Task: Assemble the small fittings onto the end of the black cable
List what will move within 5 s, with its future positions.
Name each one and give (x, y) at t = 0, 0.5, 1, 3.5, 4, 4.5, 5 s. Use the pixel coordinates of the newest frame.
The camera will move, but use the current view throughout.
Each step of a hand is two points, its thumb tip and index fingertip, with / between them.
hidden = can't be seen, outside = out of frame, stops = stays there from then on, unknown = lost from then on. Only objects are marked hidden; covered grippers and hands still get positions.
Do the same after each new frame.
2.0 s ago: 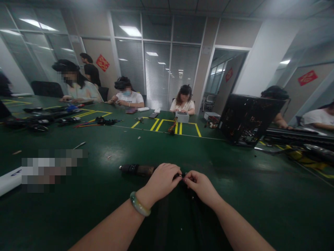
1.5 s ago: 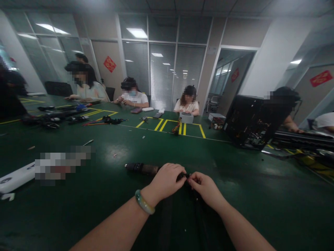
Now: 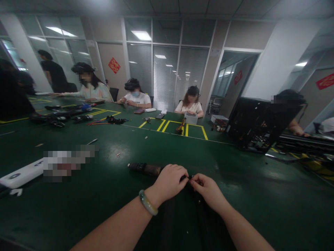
black and brown electric screwdriver with cable: hidden hidden hidden hidden hidden (285, 210) (169, 162)
left hand: (187, 179)/(188, 178) (185, 179)/(189, 177) (184, 178)/(190, 176) (190, 184)/(197, 174) (190, 185)/(194, 178) (191, 183)/(195, 174) (188, 178)/(190, 168)
right hand: (192, 182)/(192, 185) (191, 182)/(192, 185) (191, 182)/(190, 176) unknown

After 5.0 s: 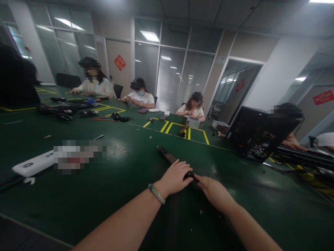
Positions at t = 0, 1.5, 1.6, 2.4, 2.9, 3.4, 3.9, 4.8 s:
black and brown electric screwdriver with cable: (174, 163) (165, 169) (165, 168) (165, 168) (165, 169) stops
left hand: (193, 179)/(194, 170) (188, 184)/(192, 179) (189, 184)/(191, 179) (189, 184)/(190, 180) (190, 184)/(192, 179) (193, 185)/(193, 181) (189, 184)/(190, 181) (187, 184)/(188, 181)
right hand: (200, 185)/(194, 175) (203, 200)/(203, 201) (202, 196)/(201, 199) (195, 189)/(195, 192) (201, 181)/(201, 183) (200, 185)/(198, 185) (198, 186)/(197, 186) (197, 187)/(197, 188)

